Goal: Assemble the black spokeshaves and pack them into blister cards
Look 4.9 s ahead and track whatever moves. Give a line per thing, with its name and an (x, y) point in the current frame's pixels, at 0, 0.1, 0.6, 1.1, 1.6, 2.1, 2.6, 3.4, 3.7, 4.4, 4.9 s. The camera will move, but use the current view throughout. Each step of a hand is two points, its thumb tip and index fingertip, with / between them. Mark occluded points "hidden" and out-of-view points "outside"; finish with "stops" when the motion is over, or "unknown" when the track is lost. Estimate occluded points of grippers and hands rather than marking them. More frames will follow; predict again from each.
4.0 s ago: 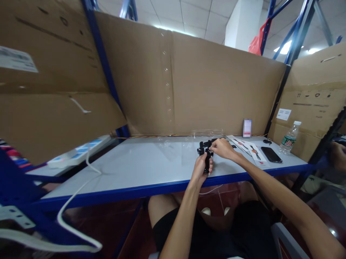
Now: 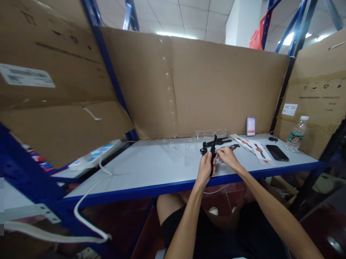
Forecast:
black wristwatch-like piece: (213, 153) (210, 152) (212, 154) (216, 152) (208, 153) (203, 151) stops
black wristwatch-like piece: (220, 142) (220, 142) (220, 142) (220, 142) (220, 142) (220, 142) (220, 142) (217, 140) (219, 138) (218, 145) (217, 153)
left hand: (214, 150)/(215, 157) (210, 149)/(213, 157) (212, 150)/(215, 154) (193, 152)/(199, 155) (192, 153)/(198, 156) (193, 153)/(198, 156) (194, 153)/(199, 156) (200, 152)/(201, 154) (208, 152)/(208, 154) (212, 152)/(210, 152) (214, 152)/(218, 156)
right hand: (216, 150)/(217, 158) (216, 151)/(216, 161) (208, 165)/(211, 170) (214, 157)/(218, 160) (209, 159)/(213, 164) (200, 155)/(208, 162) (213, 150)/(213, 151) (227, 137)/(226, 138) (227, 139)/(228, 141) unknown

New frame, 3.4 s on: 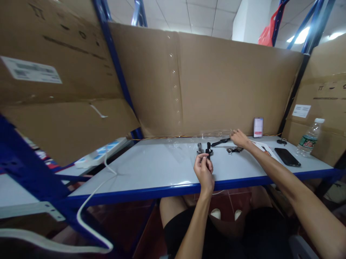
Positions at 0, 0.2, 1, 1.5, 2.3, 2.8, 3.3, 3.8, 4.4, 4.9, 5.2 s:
black wristwatch-like piece: (223, 141) (226, 139) (227, 148) (227, 158) (236, 160) (225, 156) (219, 154) stops
small clear film packet: hidden hidden hidden hidden hidden (233, 152) (230, 150) (227, 145) (231, 156) (228, 160) (227, 159)
left hand: (207, 154)/(207, 156) (214, 154)/(214, 156) (219, 155)/(217, 154) (221, 154)/(224, 159) (212, 151)/(224, 158) (224, 156)/(223, 161) (219, 153)/(215, 159) (218, 153)/(215, 158) (222, 153)/(218, 157) (227, 159)/(218, 162) (224, 158)/(218, 160)

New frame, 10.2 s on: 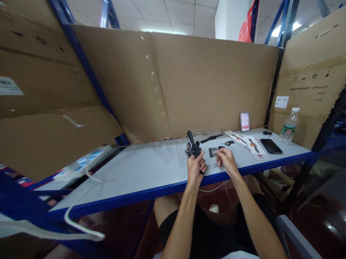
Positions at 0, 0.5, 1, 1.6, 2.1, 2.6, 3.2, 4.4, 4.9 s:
black wristwatch-like piece: (195, 150) (204, 150) (205, 149) (208, 150) (211, 152) (209, 151) (210, 152) (209, 151) (213, 152)
small clear film packet: (213, 152) (210, 155) (211, 156) (215, 153) (216, 154) (214, 154) (216, 156) (233, 149) (236, 150)
left hand: (207, 151)/(201, 155) (214, 154)/(206, 158) (213, 154)/(207, 157) (210, 150)/(208, 156) (214, 152)/(212, 158) (212, 151)/(211, 157) (213, 152)/(212, 159) stops
right hand: (215, 150)/(217, 155) (210, 153)/(213, 156) (209, 155)/(211, 155) (216, 148)/(218, 151) (215, 149)/(216, 152) (213, 152)/(216, 155) (214, 152)/(216, 154) (238, 152)/(234, 152) (238, 152)/(235, 152)

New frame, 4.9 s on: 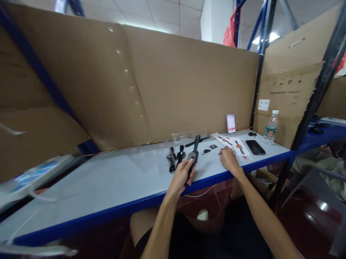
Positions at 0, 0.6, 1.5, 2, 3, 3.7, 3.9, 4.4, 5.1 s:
small clear film packet: (220, 153) (217, 152) (206, 152) (195, 157) (203, 151) (213, 154) stops
right hand: (221, 155)/(218, 155) (221, 151)/(219, 152) (207, 152)/(209, 152) (195, 157)/(198, 154) (203, 145)/(202, 148) (213, 153)/(212, 154) (209, 146)/(209, 146) (210, 150)/(208, 150) (189, 155)/(186, 155)

